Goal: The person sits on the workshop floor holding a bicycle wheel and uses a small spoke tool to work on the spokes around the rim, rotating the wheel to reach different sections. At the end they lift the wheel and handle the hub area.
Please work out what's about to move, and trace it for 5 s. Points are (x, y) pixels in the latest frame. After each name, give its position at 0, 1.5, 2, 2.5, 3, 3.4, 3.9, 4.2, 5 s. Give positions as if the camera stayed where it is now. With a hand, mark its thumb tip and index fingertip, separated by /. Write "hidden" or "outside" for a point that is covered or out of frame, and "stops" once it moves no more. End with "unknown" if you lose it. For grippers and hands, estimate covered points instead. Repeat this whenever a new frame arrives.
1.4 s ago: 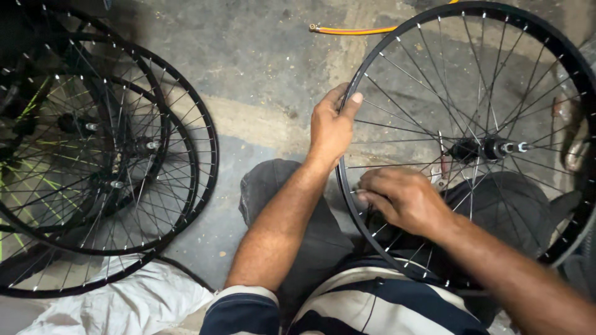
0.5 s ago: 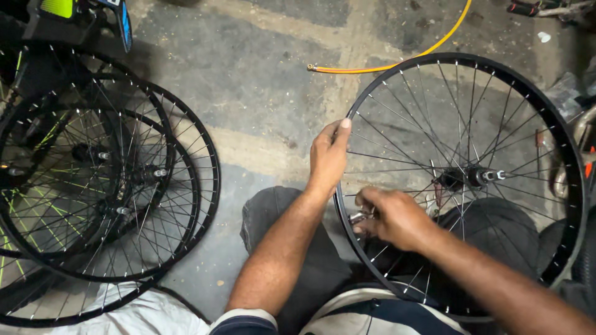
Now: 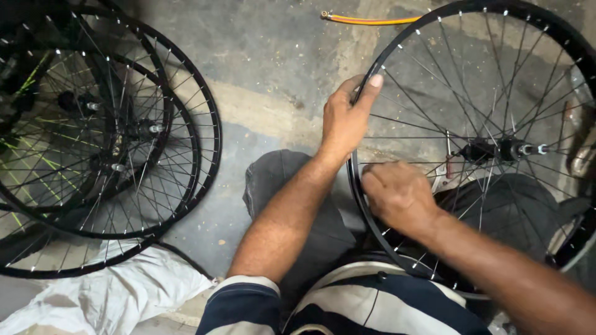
small round metal spoke wrench: hidden hidden (369, 190) hidden hidden hidden (369, 189) (367, 189) (374, 210)
left hand: (377, 82)/(367, 80) (366, 85)/(360, 82) (369, 85)/(362, 80) (371, 83)/(363, 77) (367, 87)/(362, 83) (370, 85)/(363, 78) (371, 86)/(363, 78) (372, 89)/(363, 80) (383, 73)/(367, 86)
right hand: (371, 187)/(370, 178) (372, 193)/(370, 183) (378, 208)/(382, 193) (376, 190)/(371, 183) (372, 200)/(367, 186) (373, 191)/(377, 180) (372, 204)/(368, 200) (369, 205)/(373, 184) (375, 223)/(373, 201)

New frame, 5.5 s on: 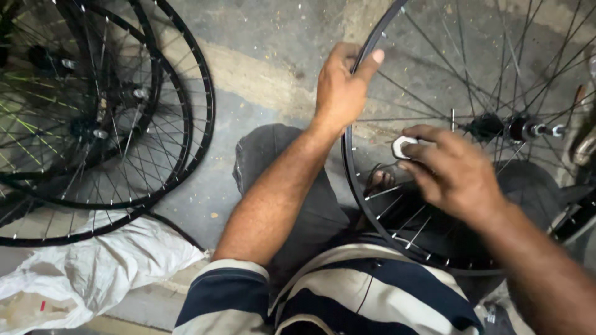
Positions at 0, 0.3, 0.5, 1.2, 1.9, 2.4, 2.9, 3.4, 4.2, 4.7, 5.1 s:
small round metal spoke wrench: (404, 147) (362, 144) (363, 145) (359, 149) (363, 145) (366, 139) (364, 133) (357, 142) (365, 144) (369, 150) (370, 148)
left hand: (379, 55)/(362, 54) (382, 54)/(365, 55) (382, 52)/(364, 54) (381, 51)/(364, 55) (372, 41)/(364, 58) (369, 44)/(368, 56) (367, 44)/(363, 57) (365, 47)/(361, 59) (373, 50)/(367, 63) stops
right hand: (406, 165)/(410, 150) (366, 150)/(366, 138) (375, 155)/(367, 140) (370, 153)/(369, 136) (370, 160)/(373, 148) (360, 166)/(366, 155) (363, 152)/(354, 139) (363, 148)/(366, 137) (373, 157)/(369, 139) (369, 174)/(372, 156) (367, 174)/(365, 151)

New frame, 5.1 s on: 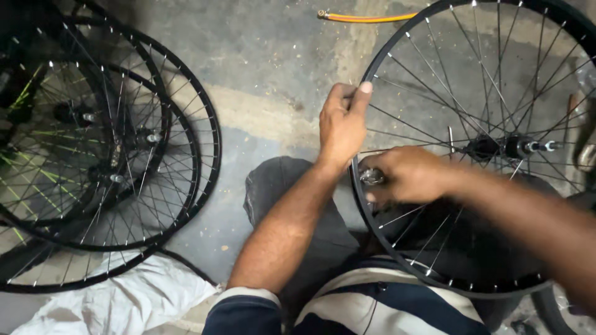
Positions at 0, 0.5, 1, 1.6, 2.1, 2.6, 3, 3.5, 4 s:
black spoked bicycle wheel: (492, 147) (496, 149) (486, 158) (499, 146) (493, 142) (494, 140) stops
small round metal spoke wrench: (371, 176) (372, 196) (374, 218) (371, 175) (369, 180) (369, 176) (371, 176) (367, 178) hidden
left hand: (367, 87)/(361, 97) (368, 86)/(361, 99) (372, 86)/(361, 80) (372, 90)/(364, 83) (365, 87)/(364, 87) (360, 81)/(364, 82) (353, 82)/(362, 91) (350, 78)/(364, 84) (360, 80)/(361, 83)
right hand: (371, 202)/(366, 179) (365, 180)/(369, 176) (378, 228)/(375, 215) (369, 185)/(371, 173) (372, 193)/(377, 179) (372, 186)/(379, 172) (371, 199)/(370, 188) (374, 188)/(368, 172) (368, 180)/(371, 172)

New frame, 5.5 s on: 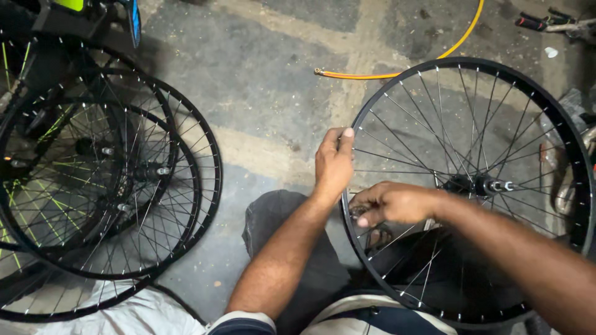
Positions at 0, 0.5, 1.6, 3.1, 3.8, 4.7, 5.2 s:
right hand: (357, 230)/(349, 219) (384, 260)/(366, 236) (361, 204)/(356, 200) (364, 230)/(359, 205) (355, 226)/(353, 217) (370, 222)/(367, 210) (365, 237)/(365, 220)

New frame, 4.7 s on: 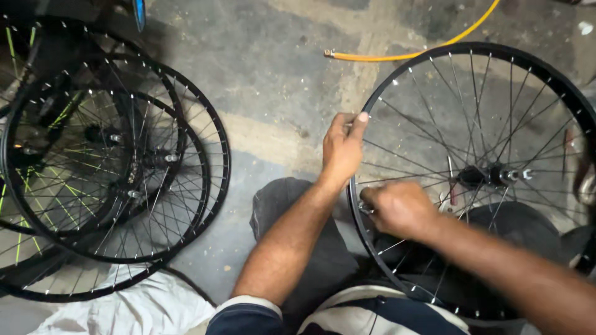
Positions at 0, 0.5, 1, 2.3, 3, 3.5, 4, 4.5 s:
left hand: (363, 117)/(359, 122) (365, 118)/(361, 125) (368, 117)/(362, 122) (370, 119)/(364, 123) (372, 120)/(367, 115) (353, 111)/(365, 115) (349, 109)/(365, 114) (343, 108)/(364, 113)
right hand: (379, 211)/(377, 199) (374, 226)/(374, 210) (371, 218)/(369, 205) (374, 229)/(377, 218) (378, 218)/(378, 201) (372, 209)/(369, 203) (378, 199)/(374, 196) (372, 219)/(374, 210)

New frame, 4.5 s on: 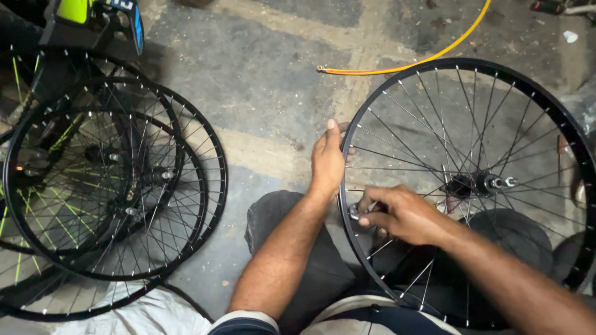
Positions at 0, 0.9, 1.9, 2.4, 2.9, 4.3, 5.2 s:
left hand: (329, 123)/(351, 127) (333, 125)/(352, 131) (334, 121)/(351, 137) (333, 122)/(350, 128) (328, 122)/(349, 127) (330, 125)/(347, 140) (338, 124)/(351, 131)
right hand: (360, 231)/(363, 222) (356, 224)/(361, 200) (357, 222)/(359, 203) (356, 221)/(356, 216) (356, 214)/(357, 209) (356, 230)/(349, 222) (368, 221)/(367, 211)

